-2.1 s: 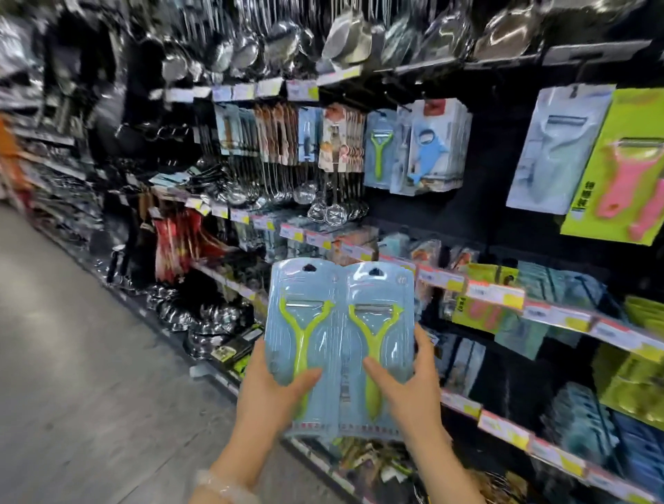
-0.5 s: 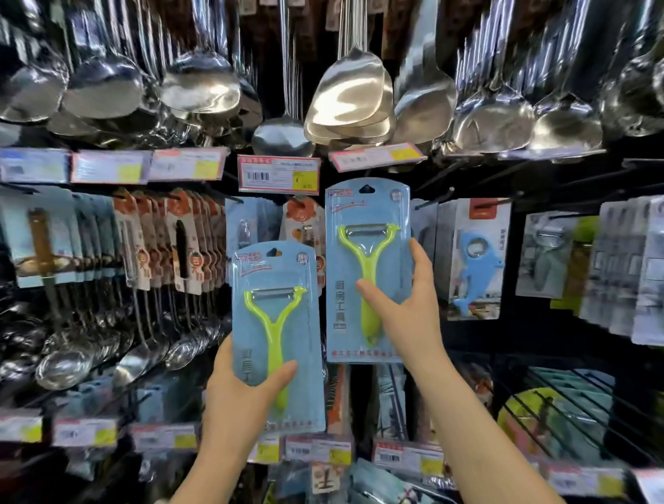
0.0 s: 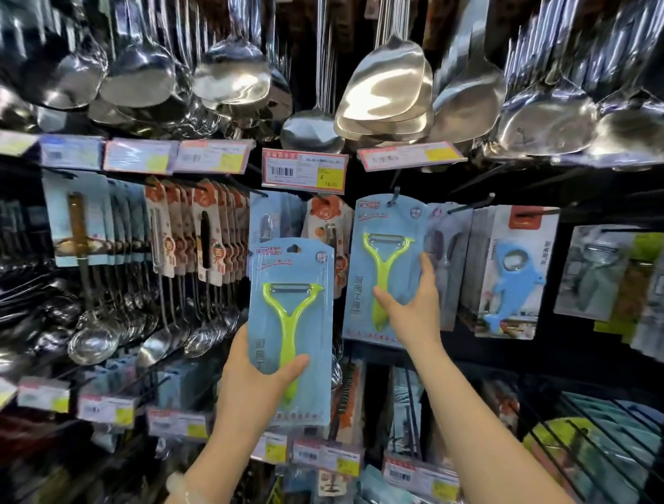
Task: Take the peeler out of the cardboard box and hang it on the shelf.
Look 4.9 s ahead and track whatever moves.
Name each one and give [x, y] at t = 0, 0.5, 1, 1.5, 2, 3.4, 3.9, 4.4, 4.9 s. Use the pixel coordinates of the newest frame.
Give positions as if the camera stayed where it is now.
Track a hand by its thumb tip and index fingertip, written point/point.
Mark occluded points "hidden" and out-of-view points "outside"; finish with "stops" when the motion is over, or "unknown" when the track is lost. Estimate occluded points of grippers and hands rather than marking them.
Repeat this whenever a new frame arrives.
green peeler in blue pack: [384, 270] [383, 253] hidden hidden hidden hidden hidden hidden hidden
green peeler in blue pack: [290, 330] [302, 322] [383, 283] [390, 278] [382, 264] hidden hidden hidden hidden
left hand: [305, 353]/[266, 318] [320, 349]/[290, 312] [391, 329]/[342, 265] unknown
right hand: [374, 285]/[421, 248] [348, 295]/[363, 274] [380, 297]/[430, 254] [390, 287]/[430, 245] [378, 281]/[404, 257] outside unknown

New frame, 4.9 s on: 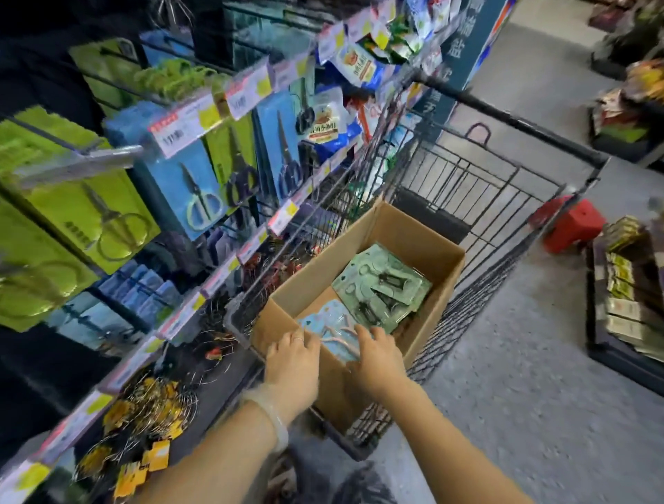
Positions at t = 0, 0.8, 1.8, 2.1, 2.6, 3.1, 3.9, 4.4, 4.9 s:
pale pink peeler in blue pack: [334, 330] [340, 335] [338, 292] [296, 299] [288, 321] [299, 322] outside hidden hidden
green peeler in blue pack: hidden [320, 290] [320, 290] [320, 290] [327, 324] [360, 280] outside hidden hidden
left hand: [317, 372]/[314, 328] [350, 313]/[328, 291] [358, 306]/[320, 297] [319, 313]/[285, 299] [308, 328]/[273, 325] [317, 329]/[282, 323] outside unknown
right hand: [354, 357]/[357, 323] [350, 340]/[345, 318] [345, 314]/[350, 308] [333, 308]/[338, 309] [326, 355]/[336, 354] [361, 307]/[361, 294] outside unknown

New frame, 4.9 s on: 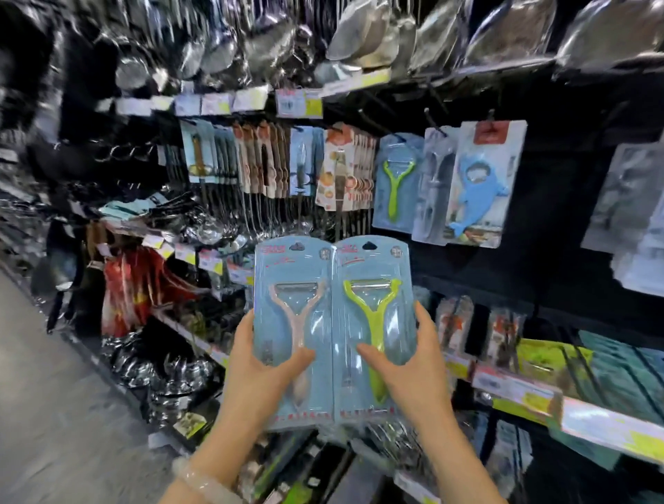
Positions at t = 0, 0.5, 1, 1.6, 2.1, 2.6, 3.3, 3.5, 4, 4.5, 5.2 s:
pale pink peeler in blue pack: [295, 330] [308, 238] [306, 210] [307, 219] [355, 206] [370, 181] [385, 184] [383, 178] [383, 178] hidden hidden
green peeler in blue pack: [373, 327] [364, 234] [356, 181] [370, 180] [345, 125] hidden hidden hidden hidden hidden hidden
left hand: [313, 352]/[281, 310] [313, 247]/[287, 213] [302, 215]/[283, 185] [301, 224]/[287, 194] [334, 222]/[316, 181] [344, 200]/[333, 160] [358, 225]/[348, 190] [356, 251]/[355, 215] [387, 445]/[420, 402] outside unknown
right hand: [355, 343]/[411, 289] [344, 244]/[399, 208] [332, 186]/[389, 152] [353, 193]/[401, 177] [343, 212]/[368, 183] [353, 188]/[381, 159] [368, 207]/[399, 186] [377, 248]/[399, 222] [406, 465]/[436, 420] outside unknown

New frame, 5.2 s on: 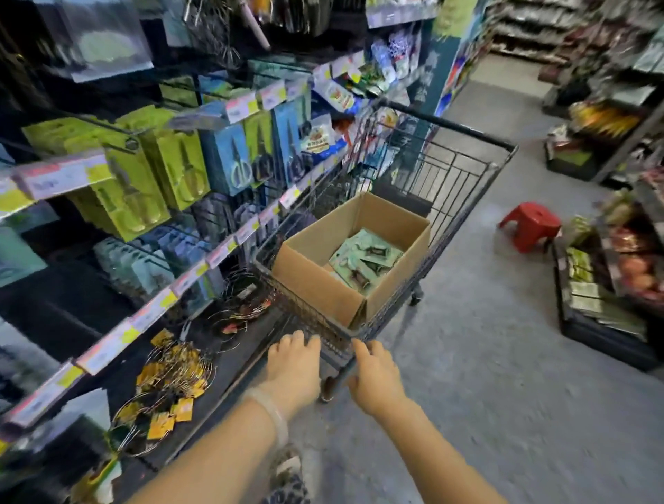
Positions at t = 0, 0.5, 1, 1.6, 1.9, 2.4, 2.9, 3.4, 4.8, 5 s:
pale pink peeler in blue pack: hidden [339, 283] [339, 283] [339, 283] [345, 285] [346, 292] [343, 260] [303, 221] [293, 252] [298, 251]
green peeler in blue pack: hidden hidden [323, 298] [323, 298] [323, 298] [323, 298] [323, 298] [323, 298] [352, 242] [336, 228]
left hand: [319, 368]/[315, 329] [325, 276]/[319, 253] [322, 255]/[315, 241] [332, 273]/[299, 251] [329, 271]/[304, 246] [331, 277]/[307, 256] [343, 255]/[312, 250] [325, 233]/[297, 224] [311, 262]/[282, 255] [317, 260]/[285, 254]
right hand: [350, 372]/[351, 334] [347, 278]/[351, 258] [340, 259]/[337, 250] [356, 284]/[337, 271] [344, 289]/[345, 282] [348, 288]/[351, 293] [344, 258]/[350, 261] [313, 223]/[316, 228] [358, 239]/[350, 242] [342, 226]/[335, 223]

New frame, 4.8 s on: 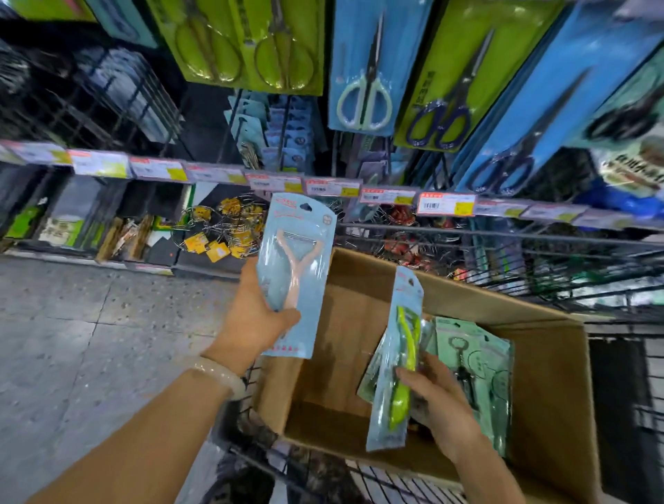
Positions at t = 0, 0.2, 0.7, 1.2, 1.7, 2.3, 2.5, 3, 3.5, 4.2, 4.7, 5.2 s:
pale pink peeler in blue pack: [295, 274] [285, 284] outside outside outside outside outside outside outside hidden hidden hidden
green peeler in blue pack: [399, 358] [385, 325] outside outside hidden hidden hidden hidden hidden hidden hidden hidden
left hand: [293, 313]/[272, 263] [285, 324]/[260, 269] outside outside unknown
right hand: [392, 374]/[401, 353] [379, 337]/[393, 316] outside/[81, 293] outside unknown

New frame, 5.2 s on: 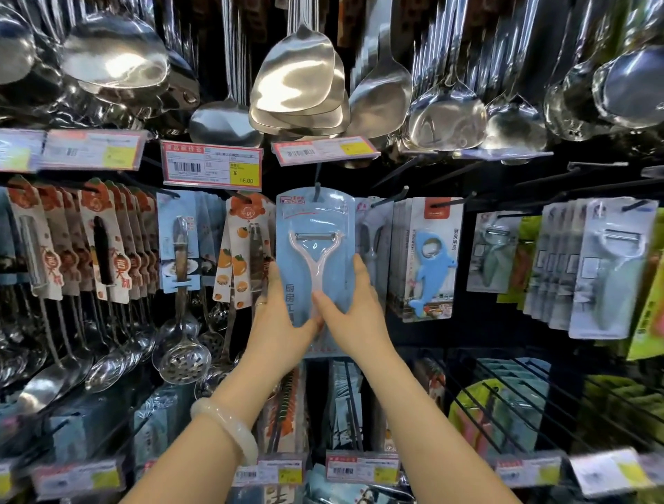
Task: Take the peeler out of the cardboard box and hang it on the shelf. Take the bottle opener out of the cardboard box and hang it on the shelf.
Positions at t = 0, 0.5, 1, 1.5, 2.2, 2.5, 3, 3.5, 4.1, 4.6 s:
left hand: [328, 312]/[286, 264] [368, 398]/[357, 341] outside outside unknown
right hand: [314, 288]/[355, 247] [378, 392]/[378, 340] outside unknown

